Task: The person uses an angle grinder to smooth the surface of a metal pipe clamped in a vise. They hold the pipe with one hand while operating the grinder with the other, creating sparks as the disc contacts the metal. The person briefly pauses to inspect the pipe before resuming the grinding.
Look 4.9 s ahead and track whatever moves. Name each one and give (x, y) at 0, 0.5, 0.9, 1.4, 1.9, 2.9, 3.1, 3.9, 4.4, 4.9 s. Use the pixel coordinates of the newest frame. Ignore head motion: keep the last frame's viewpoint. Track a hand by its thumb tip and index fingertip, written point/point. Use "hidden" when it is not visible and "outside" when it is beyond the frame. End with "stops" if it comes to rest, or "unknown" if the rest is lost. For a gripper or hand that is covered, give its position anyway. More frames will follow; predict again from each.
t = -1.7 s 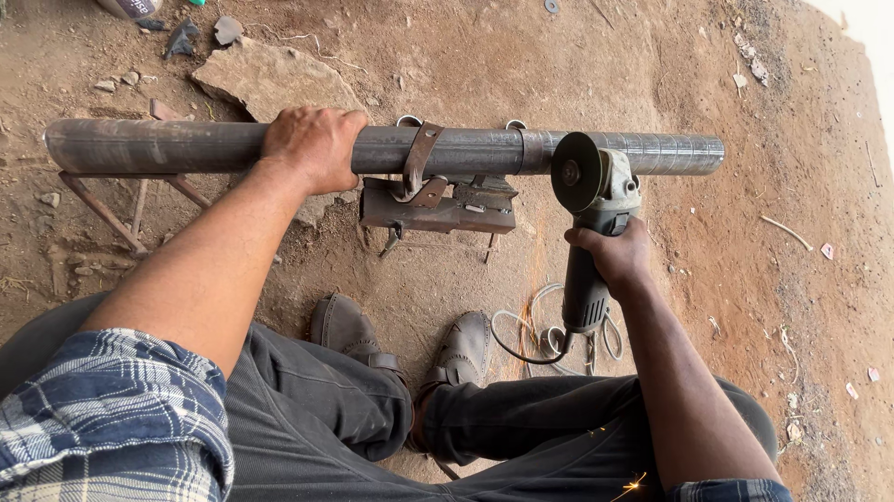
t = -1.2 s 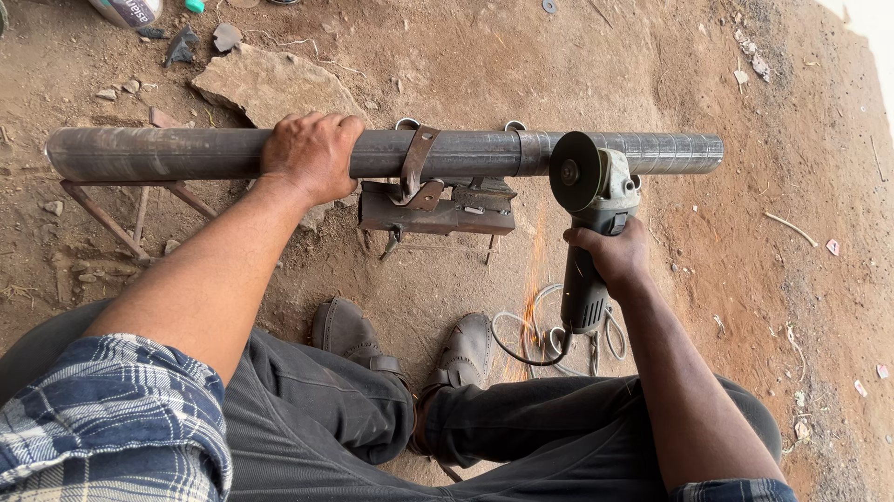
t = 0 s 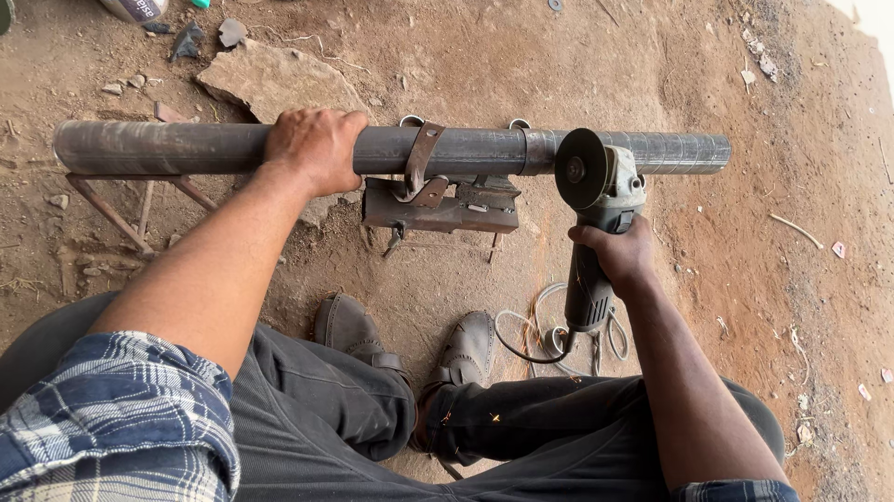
left hand: (347, 175)/(350, 143) (353, 181)/(356, 130) (350, 184)/(347, 144) (347, 174)/(351, 139) (354, 177)/(354, 132) (352, 175)/(352, 141) (353, 177)/(352, 138) (352, 174)/(356, 140) (356, 173)/(357, 132) (356, 181)/(361, 125)

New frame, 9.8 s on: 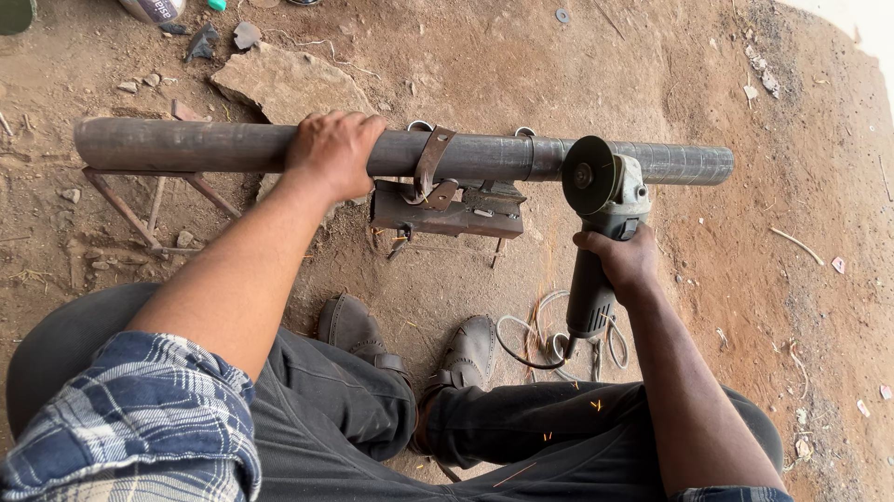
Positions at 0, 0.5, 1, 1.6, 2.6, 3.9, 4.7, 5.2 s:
long grey metal pipe: (402, 153) (406, 153) (409, 153) (407, 153) (404, 153) (377, 141) stops
corded angle grinder: (603, 231) (606, 232) (608, 231) (607, 231) (602, 235) (689, 233) (676, 249) (688, 241)
left hand: (357, 176)/(371, 134) (362, 178)/(370, 136) (366, 174)/(371, 131) (359, 175)/(369, 142) (352, 150)/(376, 121) (389, 193)/(398, 115) (451, 267)/(483, 211) (396, 271)/(412, 210)
right hand: (581, 243)/(593, 233) (581, 242)/(594, 232) (582, 243)/(596, 230) (583, 242)/(596, 230) (580, 244)/(590, 232) (767, 247)/(688, 207) (719, 245)/(671, 226) (731, 225)/(671, 214)

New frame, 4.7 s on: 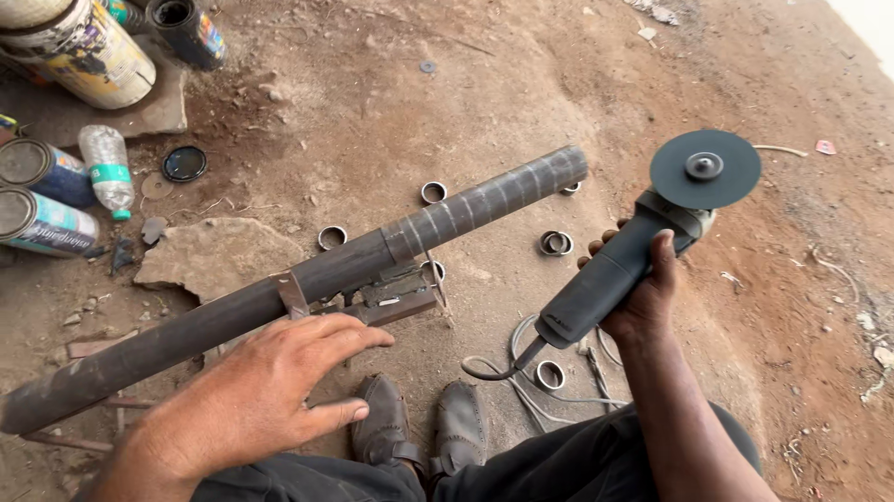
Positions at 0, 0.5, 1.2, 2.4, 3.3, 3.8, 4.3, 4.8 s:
corded angle grinder: (636, 251) (628, 251) (583, 272) (579, 270) stops
left hand: (360, 415)/(381, 337) (315, 438)/(326, 357) (299, 422)/(308, 344) (284, 427)/(293, 355) (279, 425)/(292, 352) (274, 426)/(290, 343) (265, 429)/(281, 357) (269, 433)/(285, 357)
right hand: (673, 234)/(623, 225) (658, 224)/(605, 223) (609, 239)/(559, 250) stops

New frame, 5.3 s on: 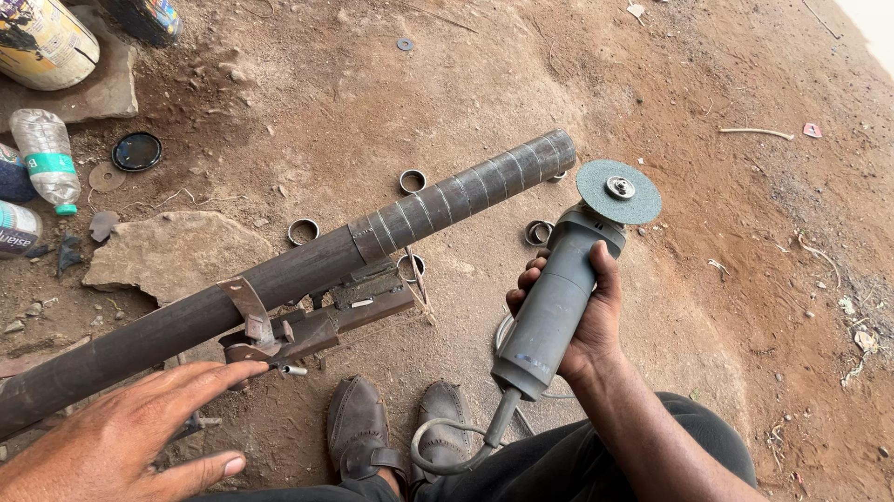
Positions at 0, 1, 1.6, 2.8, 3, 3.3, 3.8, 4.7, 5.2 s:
corded angle grinder: (567, 276) (574, 276) (568, 271) (566, 271) (565, 271) (555, 273) (496, 318) (463, 317) (476, 311)
left hand: (229, 463)/(250, 375) (236, 454)/(253, 374) (235, 453)/(255, 367) (235, 456)/(255, 365) (238, 454)/(256, 365) (292, 447)/(307, 355) (435, 492)/(414, 376) (486, 451)/(453, 397) (495, 448)/(452, 388)
right hand: (597, 245)/(543, 253) (607, 246)/(551, 257) (601, 242)/(547, 256) (599, 242)/(544, 258) (595, 243)/(542, 257) (574, 246)/(536, 257) (488, 317)/(474, 306) (509, 303)/(447, 329) (463, 331)/(459, 322)

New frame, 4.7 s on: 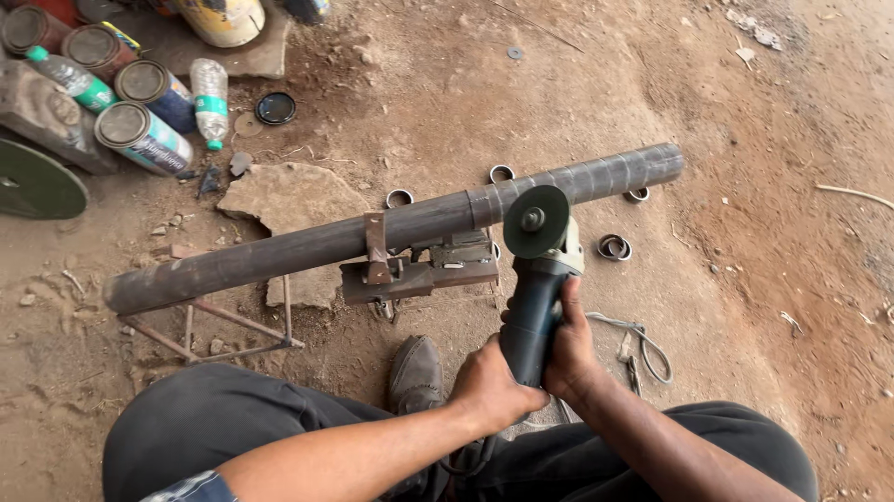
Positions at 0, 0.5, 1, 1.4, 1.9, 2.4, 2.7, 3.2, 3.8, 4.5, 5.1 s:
long grey metal pipe: (391, 229) (391, 229) (402, 222) (409, 222) (408, 225) (288, 251) (282, 245) (270, 253) (288, 250) stops
corded angle grinder: (538, 286) (552, 280) (758, 196) (776, 243) (719, 301) (727, 238) (697, 239) (650, 249) (622, 255) stops
left hand: (542, 402)/(516, 354) (551, 402)/(515, 348) (348, 270)/(365, 224) (364, 257)/(379, 209) (339, 263)/(351, 219) (292, 279)/(299, 227) (322, 264)/(331, 214) (318, 270)/(327, 224) (334, 268)/(337, 221) (337, 266)/(343, 219) (336, 267)/(335, 220)
right hand: (582, 281)/(517, 298) (540, 293)/(532, 291) (730, 206)/(733, 189) (759, 243)/(782, 231) (680, 220)/(691, 216) (705, 246)/(718, 221) (674, 248)/(683, 226) (633, 260)/(642, 239) (599, 269)/(614, 253) (597, 268)/(609, 255) (596, 268)/(608, 258)

